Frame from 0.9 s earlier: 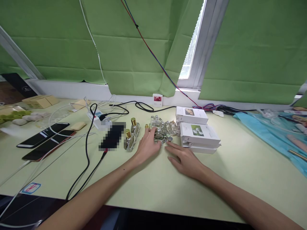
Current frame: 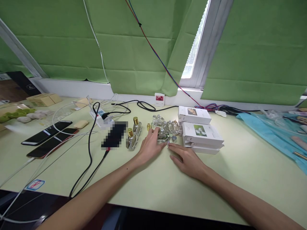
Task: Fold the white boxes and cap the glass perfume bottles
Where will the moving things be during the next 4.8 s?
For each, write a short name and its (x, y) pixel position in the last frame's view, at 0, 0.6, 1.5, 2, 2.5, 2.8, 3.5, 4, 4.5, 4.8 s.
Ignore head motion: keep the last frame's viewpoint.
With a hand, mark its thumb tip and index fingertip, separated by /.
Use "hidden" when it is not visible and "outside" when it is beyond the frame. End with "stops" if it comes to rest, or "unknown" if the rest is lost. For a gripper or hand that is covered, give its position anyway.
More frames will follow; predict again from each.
small clear bottle nozzle: (167, 144) (168, 143) (169, 145) (167, 138) (164, 131) (166, 132) (165, 132) (165, 133) (164, 135) hidden
left hand: (165, 142)/(161, 131) (165, 139)/(160, 137) (165, 139)/(160, 138) (161, 138)/(157, 139) (164, 136)/(162, 131) (166, 138)/(164, 135) (167, 141)/(164, 138) (167, 141)/(164, 140) (165, 141)/(165, 139) (165, 141)/(166, 137)
right hand: (172, 156)/(166, 147) (173, 153)/(166, 152) (170, 153)/(168, 156) (166, 147)/(157, 145) (168, 138)/(163, 132) (170, 135)/(166, 130) (170, 135)/(164, 131) (169, 136)/(163, 128) (167, 137)/(161, 131) (167, 137)/(160, 132)

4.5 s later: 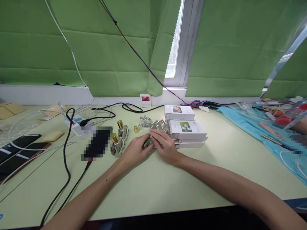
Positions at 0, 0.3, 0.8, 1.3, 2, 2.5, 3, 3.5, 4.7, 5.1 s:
right hand: (154, 139)/(147, 133) (154, 139)/(146, 134) (154, 139)/(148, 134) (154, 138)/(148, 135) (153, 138)/(148, 137) (153, 137)/(148, 138) (153, 137)/(150, 140) stops

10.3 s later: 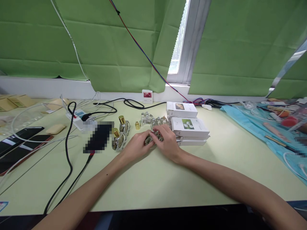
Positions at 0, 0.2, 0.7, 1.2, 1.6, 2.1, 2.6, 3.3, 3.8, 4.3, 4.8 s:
left hand: (153, 140)/(153, 139) (153, 140)/(154, 138) (153, 140)/(154, 138) (149, 138)/(148, 136) (150, 136)/(149, 127) (151, 136)/(150, 128) (149, 137)/(150, 128) (151, 137)/(152, 133) (150, 137)/(151, 135) (150, 138)/(151, 137) (150, 138)/(150, 138)
right hand: (153, 133)/(151, 132) (153, 133)/(152, 131) (153, 135)/(152, 130) (153, 139)/(154, 127) (153, 139)/(152, 129) (154, 139)/(151, 130) (152, 138)/(149, 125) (152, 131)/(145, 129) (151, 131)/(146, 132) (150, 130)/(150, 135) (149, 130)/(151, 136)

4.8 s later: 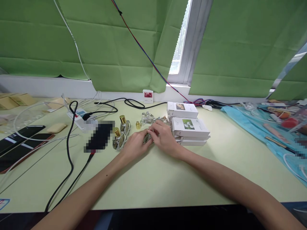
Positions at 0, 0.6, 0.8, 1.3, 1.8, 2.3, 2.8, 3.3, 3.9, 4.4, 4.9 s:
right hand: (150, 130)/(152, 135) (149, 130)/(149, 132) (149, 130)/(149, 131) (150, 130)/(149, 130) (149, 130)/(149, 130) (151, 133)/(149, 125) (155, 141)/(152, 140) (156, 142)/(156, 144) (166, 142)/(161, 135) (168, 142)/(161, 134) (171, 142)/(161, 134)

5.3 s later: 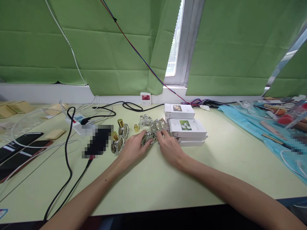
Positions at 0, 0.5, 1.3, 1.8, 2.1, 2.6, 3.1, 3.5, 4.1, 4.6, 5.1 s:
silver bottle cap: hidden hidden (154, 141) (156, 142) (147, 146) (149, 150) (154, 143) (154, 139) (157, 136) stops
left hand: (152, 139)/(147, 139) (149, 141)/(148, 138) (142, 144)/(147, 141) (143, 145)/(146, 141) (141, 145)/(146, 141) (141, 144)/(147, 139) (148, 141)/(147, 140) (149, 140)/(147, 140) (151, 139)/(148, 140) (152, 140)/(149, 142) (155, 142)/(151, 144)
right hand: (164, 140)/(158, 137) (153, 141)/(148, 135) (153, 147)/(142, 146) (155, 145)/(143, 143) (151, 147)/(145, 145) (146, 152)/(143, 148) (152, 143)/(149, 142) (155, 141)/(150, 137) (157, 138)/(154, 130) (158, 137)/(156, 128) (158, 136)/(156, 127)

